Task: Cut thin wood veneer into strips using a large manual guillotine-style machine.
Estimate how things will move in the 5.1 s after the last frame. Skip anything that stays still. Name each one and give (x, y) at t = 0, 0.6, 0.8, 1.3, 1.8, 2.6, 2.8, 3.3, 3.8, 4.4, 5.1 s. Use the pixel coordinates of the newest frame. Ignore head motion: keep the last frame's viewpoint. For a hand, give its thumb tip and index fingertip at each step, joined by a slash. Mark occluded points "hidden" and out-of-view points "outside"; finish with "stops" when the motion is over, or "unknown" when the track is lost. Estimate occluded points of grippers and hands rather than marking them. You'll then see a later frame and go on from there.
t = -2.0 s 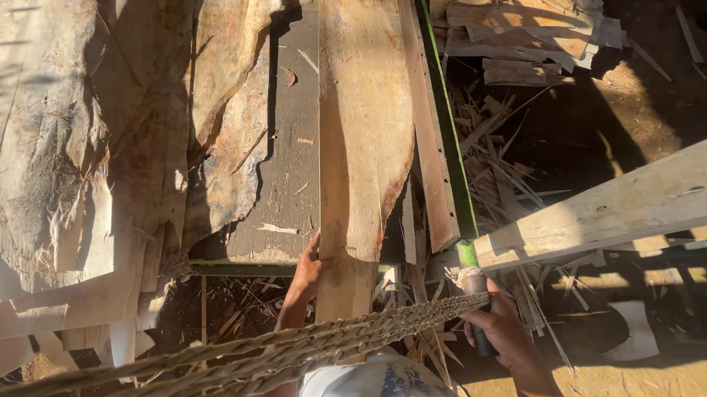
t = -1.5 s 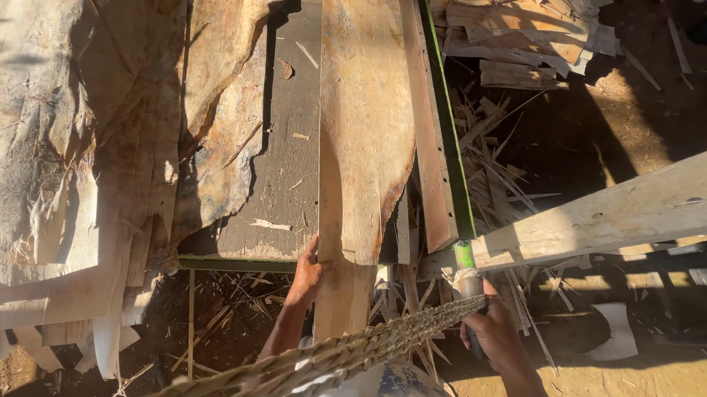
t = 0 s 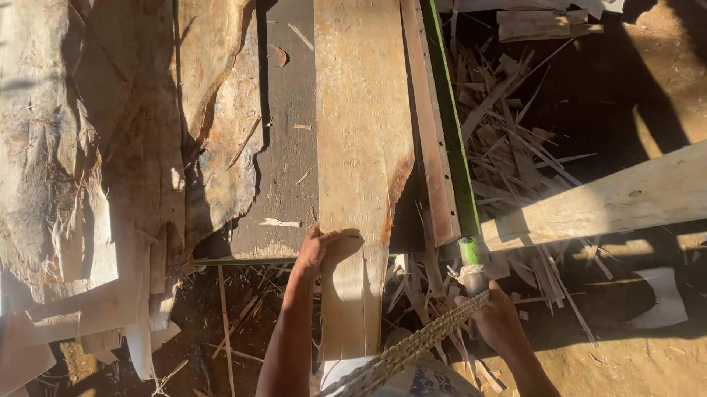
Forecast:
long pale wood veneer sheet: (359, 143) (354, 155) (359, 159) (370, 157) (327, 139) (321, 155) (310, 152) (167, 175) (202, 186) (208, 175) (105, 206)
green guillotine blade arm with handle: (442, 132) (450, 143) (456, 161) (470, 172) (458, 124) (454, 131) (448, 125) (453, 141) (447, 137) (438, 128) (456, 126)
left hand: (340, 233)/(335, 224) (320, 224)/(318, 221) (329, 210)/(323, 212) (347, 192)/(345, 180) (301, 201)/(300, 182) (291, 216)/(285, 193) (276, 214)/(264, 191) (111, 246)/(111, 223) (251, 214)/(265, 216) (243, 194)/(255, 198) outside
right hand: (459, 297)/(469, 298) (480, 295)/(477, 287) (478, 294)/(480, 299) (483, 294)/(495, 294) (479, 291)/(486, 289) (479, 299)/(484, 297) (477, 301)/(479, 296) (470, 310)/(474, 302) (471, 304)/(478, 315) (475, 300)/(482, 300) (454, 277)/(441, 264)

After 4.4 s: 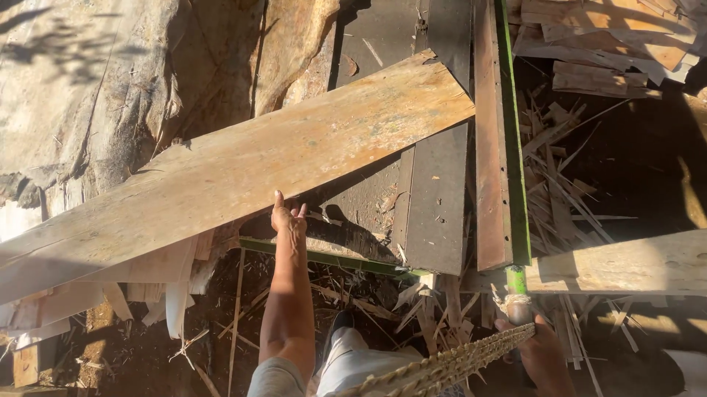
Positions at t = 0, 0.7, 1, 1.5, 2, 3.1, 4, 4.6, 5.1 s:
long pale wood veneer sheet: (243, 171) (172, 187) (251, 130) (409, 131) (429, 136) (424, 136) (426, 138) (402, 158) (390, 155)
green guillotine blade arm with handle: (497, 149) (516, 149) (516, 149) (516, 149) (516, 149) (502, 162) (491, 165) (500, 159) (495, 146)
left hand: (275, 194)/(284, 199) (50, 218)/(38, 177) (104, 57)/(119, 52) (366, 224)/(365, 223) (371, 224)/(371, 230) (382, 205)/(382, 201) (392, 202)/(390, 198) (361, 254)/(360, 252) (360, 230)/(357, 225)
right hand: (502, 322)/(507, 323) (477, 298)/(462, 285) (454, 289)/(444, 276) (427, 276)/(420, 275) (522, 316)/(492, 305) (509, 334)/(515, 314) (476, 324)/(489, 311) (495, 329)/(512, 321) (522, 328)/(533, 326)

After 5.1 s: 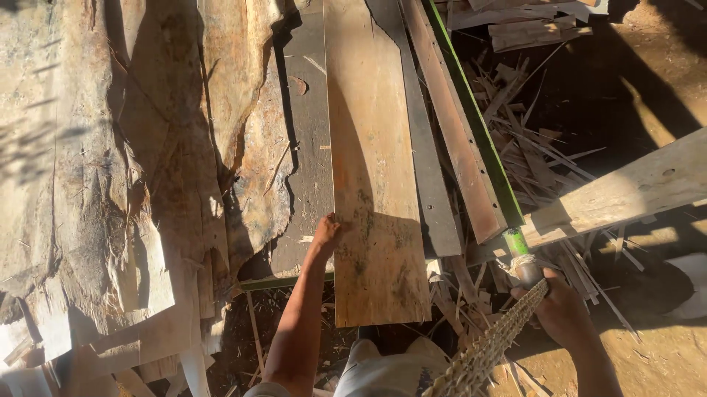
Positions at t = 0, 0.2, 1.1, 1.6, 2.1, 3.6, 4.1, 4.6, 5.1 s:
long pale wood veneer sheet: (370, 149) (347, 175) (256, 229) (222, 205) (237, 197) (240, 186) (215, 195) (224, 261) (103, 332)
green guillotine blade arm with handle: (464, 127) (463, 133) (466, 144) (467, 159) (464, 154) (442, 161) (478, 147) (454, 115) hidden
left hand: (353, 224)/(349, 220) (291, 240)/(296, 221) (262, 266)/(271, 272) (191, 246)/(197, 245) (213, 223)/(216, 231) (271, 204)/(271, 208) (270, 231)/(272, 232) (279, 319)/(278, 308) outside/(104, 389)
right hand: (515, 289)/(524, 285) (510, 294)/(518, 290) (499, 305)/(511, 290) (493, 308)/(502, 296) (495, 303)/(511, 284) (467, 305)/(476, 296) (524, 290)/(519, 288) (467, 311)/(467, 308) (409, 309)/(401, 288)

